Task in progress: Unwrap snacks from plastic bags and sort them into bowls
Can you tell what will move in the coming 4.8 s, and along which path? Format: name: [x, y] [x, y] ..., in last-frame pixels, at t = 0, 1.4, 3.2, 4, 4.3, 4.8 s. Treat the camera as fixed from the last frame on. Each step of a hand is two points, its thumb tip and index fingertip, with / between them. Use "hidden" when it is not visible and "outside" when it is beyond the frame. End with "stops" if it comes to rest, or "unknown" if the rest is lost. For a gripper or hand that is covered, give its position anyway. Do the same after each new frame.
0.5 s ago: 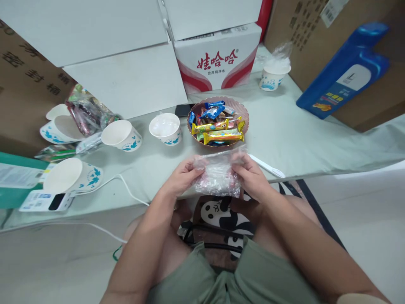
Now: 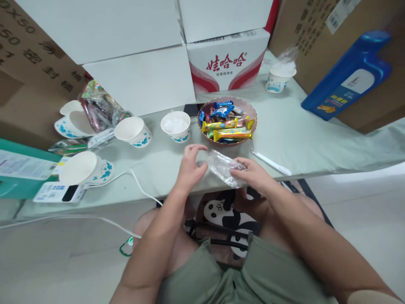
clear plastic wrap: hidden hidden hidden [215, 160] [228, 158] [227, 159]
bunch of green snack packets: hidden hidden hidden [214, 159] [227, 157] [226, 158]
white utility knife: [271, 163] hidden hidden [267, 158] [271, 154] [245, 155]
left hand: [212, 163]/[210, 156] [175, 149]/[172, 146] [129, 148]/[131, 148] [216, 159]/[210, 149] [227, 159]/[222, 150] [224, 162]/[220, 153]
right hand: [228, 172]/[230, 166] [165, 133]/[168, 133] unknown

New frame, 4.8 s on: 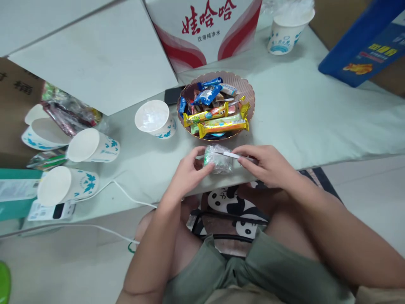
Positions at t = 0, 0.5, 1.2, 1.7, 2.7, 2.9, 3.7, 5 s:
clear plastic wrap: [218, 159] [219, 158] [222, 162] [222, 155] [234, 159] [231, 158] hidden [219, 182]
bunch of green snack packets: [217, 159] [218, 158] [221, 163] [226, 158] [226, 158] [225, 159] [225, 160] [240, 154]
white utility knife: [239, 157] [264, 154] [279, 144] stops
left hand: [214, 164]/[211, 151] [213, 162]/[207, 147] [219, 165]/[217, 155] [189, 145]/[189, 145] [192, 155]/[200, 152] [198, 171]/[204, 175] unknown
right hand: [238, 159]/[229, 157] [262, 154]/[255, 151] [244, 165]/[234, 165] [259, 161]/[249, 157] [269, 144]/[259, 141] [239, 161]/[233, 150] [230, 166]/[232, 164] [228, 164]/[235, 144]

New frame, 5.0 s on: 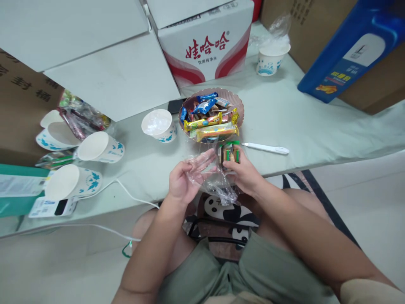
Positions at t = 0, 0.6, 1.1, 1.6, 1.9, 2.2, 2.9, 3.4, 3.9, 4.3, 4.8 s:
clear plastic wrap: [212, 176] [189, 180] [194, 190] [193, 194] [206, 198] [207, 201] [224, 171] [223, 171] [229, 165] [222, 159] [214, 172]
bunch of green snack packets: [230, 154] [254, 156] [218, 87] [215, 110] [213, 112] stops
left hand: [193, 165]/[194, 169] [159, 161]/[157, 164] [157, 160]/[155, 162] [162, 159]/[160, 160] [167, 155]/[170, 157] [181, 156]/[187, 152] [186, 155]/[185, 160] [185, 147]/[183, 149] [179, 154]/[180, 156] [194, 161]/[188, 136] [190, 183]/[194, 145]
right hand: [220, 162]/[228, 147] [259, 174]/[242, 137] [214, 101]/[214, 94] [231, 108]/[229, 101] [263, 147]/[248, 116] [223, 194]/[225, 168] [256, 147]/[253, 151] [259, 139]/[257, 143] [283, 136]/[274, 145] [254, 151]/[262, 136] [241, 170]/[239, 144]

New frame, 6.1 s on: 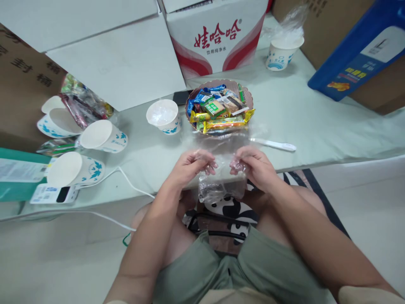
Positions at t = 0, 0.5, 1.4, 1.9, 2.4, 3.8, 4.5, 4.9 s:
clear plastic wrap: [223, 171] [218, 165] [214, 156] [171, 136] hidden hidden hidden hidden
pink scalloped dish of snacks: [220, 107] [220, 107] [220, 107] [220, 107] [220, 107] [239, 90] [289, 59] [291, 47]
paper bowl holding plastic wrap: [164, 117] [164, 117] [164, 117] [164, 117] [164, 117] [193, 108] [257, 85] [265, 80]
left hand: [212, 160]/[212, 161] [210, 159]/[206, 148] [192, 145]/[191, 150] [168, 133]/[168, 133] [169, 121]/[169, 125] [202, 123]/[197, 126] [251, 107]/[247, 109] [257, 104]/[253, 105]
right hand: [238, 158]/[235, 157] [228, 161]/[233, 144] [229, 156]/[235, 154] [213, 157]/[211, 154] [207, 146]/[204, 149] [240, 118]/[245, 120] [273, 86]/[274, 90] [281, 72]/[284, 75]

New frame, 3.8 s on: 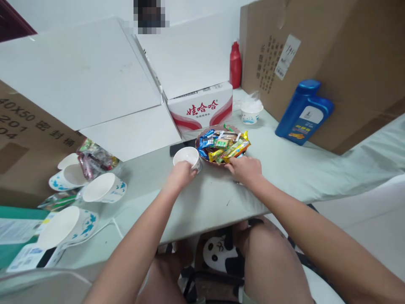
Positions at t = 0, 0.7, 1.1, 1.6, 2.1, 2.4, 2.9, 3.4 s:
pink scalloped dish of snacks: [222, 145] [257, 121] [258, 113] [257, 108] [247, 98] [249, 101] [249, 101] hidden
paper bowl holding plastic wrap: [187, 160] [236, 141] [241, 137] [248, 131] [250, 114] [269, 107] [240, 122] hidden
left hand: [195, 170]/[192, 173] [236, 155]/[234, 156] [240, 152]/[237, 152] [243, 145]/[244, 139] [243, 127]/[246, 125] [252, 126]/[255, 117] [168, 186]/[164, 175] [117, 210]/[119, 213]
right hand: [227, 165]/[232, 166] [250, 138]/[253, 139] [255, 127]/[259, 128] [256, 123]/[256, 121] [259, 99]/[250, 106] [266, 110]/[261, 107] [183, 173]/[175, 165] [120, 191]/[119, 196]

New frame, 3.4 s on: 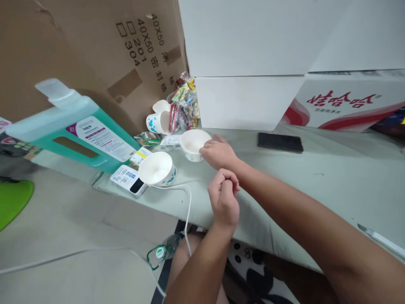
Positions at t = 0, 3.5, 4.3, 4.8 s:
empty white paper bowl with blue print: [196, 144] hidden [392, 184] [396, 182]
clear round plastic container: hidden [166, 75] [304, 185] [313, 178]
left hand: [233, 182]/[238, 188] [212, 163]/[219, 165] [239, 159]/[239, 155] [279, 172]/[264, 160]
right hand: [208, 154]/[203, 157] [178, 68]/[176, 70] [321, 207]/[305, 207] [374, 207]/[379, 188]

